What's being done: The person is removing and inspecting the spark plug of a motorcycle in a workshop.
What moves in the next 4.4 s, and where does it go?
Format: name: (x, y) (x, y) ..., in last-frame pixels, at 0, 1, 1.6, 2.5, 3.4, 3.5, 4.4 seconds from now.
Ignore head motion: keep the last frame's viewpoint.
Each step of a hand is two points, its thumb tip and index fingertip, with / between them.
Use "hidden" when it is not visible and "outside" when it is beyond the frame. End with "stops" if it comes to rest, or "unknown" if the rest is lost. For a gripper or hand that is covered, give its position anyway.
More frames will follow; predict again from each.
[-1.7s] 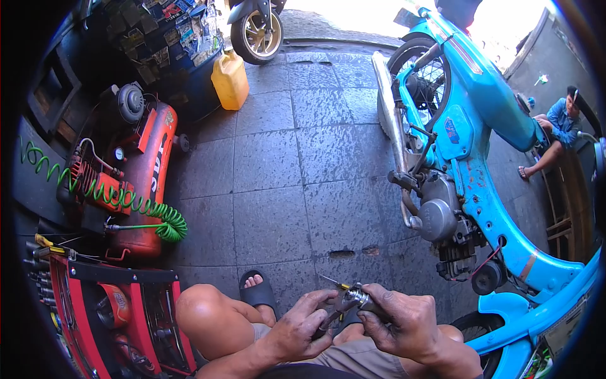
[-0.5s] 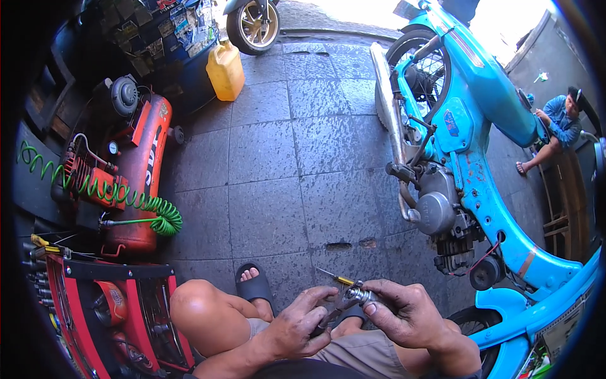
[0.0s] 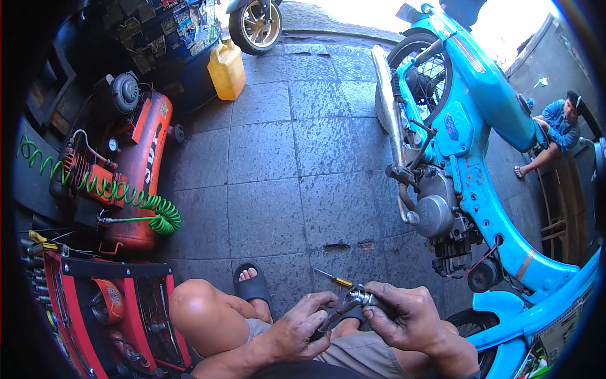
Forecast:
spark plug: (361, 298) (363, 296) (360, 295) (348, 284) hidden hidden (400, 258)
dark spark plug socket: (382, 305) (383, 303) (376, 303) (370, 292) hidden hidden (411, 267)
red-handled pliers: (332, 317) (333, 317) (329, 316) (300, 280) hidden hidden (378, 308)
left hand: (330, 333)/(327, 319) (332, 335)/(328, 320) (329, 333)/(328, 319) (310, 288)/(301, 289) (370, 325)/(348, 317) (359, 300)/(339, 302) (303, 291)/(287, 278)
right hand: (365, 314)/(365, 287) (367, 308)/(364, 291) (366, 304)/(361, 289) (354, 298)/(355, 276) (367, 328)/(353, 339) (371, 325)/(352, 333) (409, 273)/(397, 264)

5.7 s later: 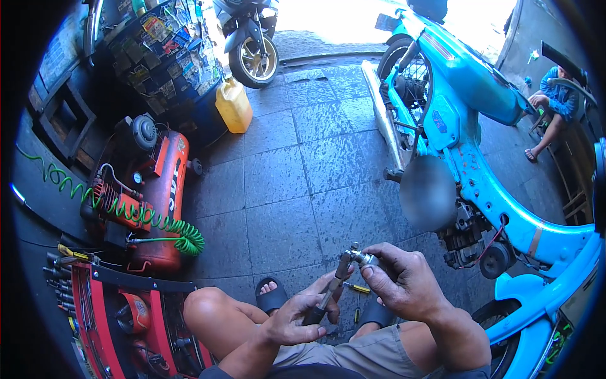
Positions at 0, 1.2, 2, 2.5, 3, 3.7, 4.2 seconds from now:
left hand: (324, 331)/(338, 318) (316, 328)/(324, 319) (321, 324)/(322, 319) (323, 322)/(325, 316) (326, 324)/(327, 318) (332, 320)/(335, 310) (333, 320)/(336, 313)
right hand: (365, 269)/(367, 259) (361, 275)/(362, 261) (359, 279)/(362, 259) (360, 278)/(364, 261) (364, 279)/(371, 253) (368, 275)/(369, 262) (366, 283)/(377, 257)

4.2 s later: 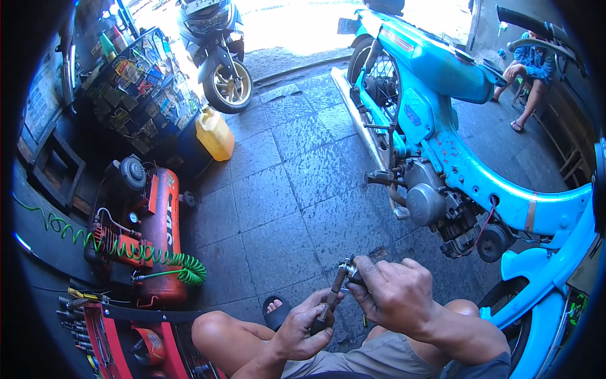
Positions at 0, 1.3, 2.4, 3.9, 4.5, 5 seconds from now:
spark plug: (350, 270) (351, 276) (350, 276) (359, 278) (352, 271) (421, 252)
dark spark plug socket: hidden (374, 281) (371, 285) (380, 286) (410, 273) (435, 260)
left hand: (330, 329)/(332, 322) (329, 335)/(329, 329) (329, 333)/(329, 326) (332, 331)/(332, 321) (331, 331)/(333, 323) (340, 306)/(332, 303)
right hand: (352, 290)/(360, 263) (357, 284)/(356, 283) (357, 293)/(366, 269) (365, 295)/(365, 274) (371, 287)/(363, 269) (418, 269)/(427, 245)

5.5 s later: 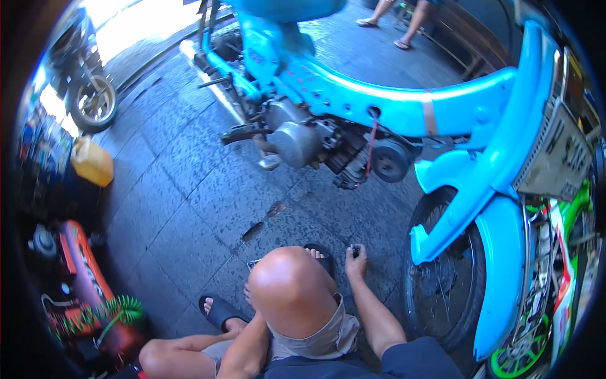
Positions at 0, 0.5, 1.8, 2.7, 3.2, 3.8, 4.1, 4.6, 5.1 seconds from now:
spark plug: (355, 250) (366, 211) hidden hidden hidden hidden hidden hidden hidden
dark spark plug socket: (356, 254) (366, 217) (368, 168) (368, 170) (362, 164) stops
left hand: (264, 283)/(252, 282) (216, 257)/(208, 256) (121, 250)/(118, 250) (127, 248)/(123, 249) (123, 249)/(121, 252) (126, 245)/(122, 243) (126, 246)/(122, 245) stops
right hand: (350, 246)/(355, 245) (363, 207)/(367, 205) (368, 164)/(371, 162) (365, 164)/(365, 167) (360, 161)/(361, 162) stops

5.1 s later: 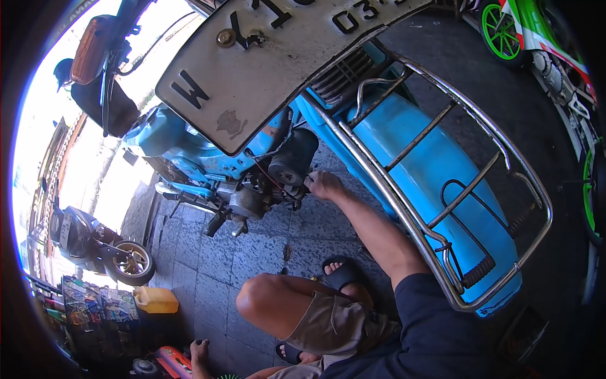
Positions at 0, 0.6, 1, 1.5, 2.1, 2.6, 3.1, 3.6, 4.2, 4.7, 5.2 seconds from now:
dark spark plug socket: (309, 180) (312, 181) (310, 181) (314, 181) (315, 181) (315, 180) (319, 179) (361, 229) (323, 176) (327, 173) (330, 170)
left hand: (207, 340)/(206, 344) (207, 341)/(206, 344) (208, 344)/(206, 346) (208, 344)/(206, 346) (209, 344)/(207, 346) (208, 344)/(206, 346) (209, 345)/(207, 346) (210, 343)/(209, 345) (212, 348)/(211, 350) (213, 346)/(212, 347) (217, 348)/(216, 351)
right hand: (304, 178)/(311, 180) (307, 180)/(313, 177) (305, 180)/(312, 178) (307, 180)/(314, 177) (308, 179)/(316, 179) (306, 179)/(314, 178) (310, 183)/(319, 181) (358, 235)/(366, 226) (317, 179)/(319, 169) (315, 176)/(325, 169) (323, 170)/(329, 165)

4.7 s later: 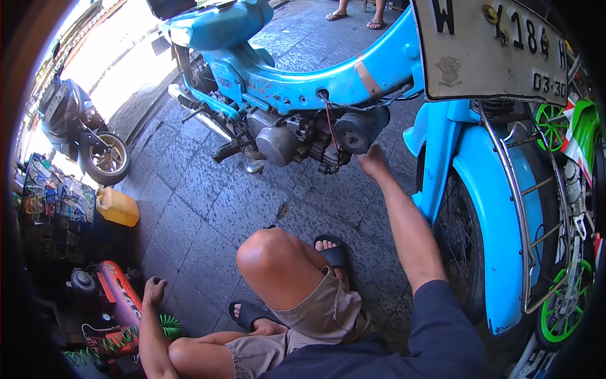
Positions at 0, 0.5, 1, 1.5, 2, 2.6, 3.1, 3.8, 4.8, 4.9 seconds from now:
yellow-handled screwdriver: hidden (281, 256) (281, 256) (281, 256) (387, 162) (386, 139) hidden hidden hidden hidden
left hand: (165, 281)/(162, 281) (168, 284)/(165, 287) (271, 268)/(270, 265) (302, 245)/(300, 241) (280, 240)/(269, 226) (283, 246)/(272, 232) (285, 249)/(274, 237) (286, 252)/(276, 240) (285, 260)/(275, 252) (285, 259)/(275, 251)
right hand: (354, 150)/(363, 149) (363, 149)/(368, 147) (361, 157)/(366, 153) (316, 237)/(314, 217) (387, 164)/(388, 158) (385, 145)/(381, 139) (379, 142)/(376, 130) (373, 139)/(374, 124) (360, 158)/(364, 154) (361, 154)/(366, 148)

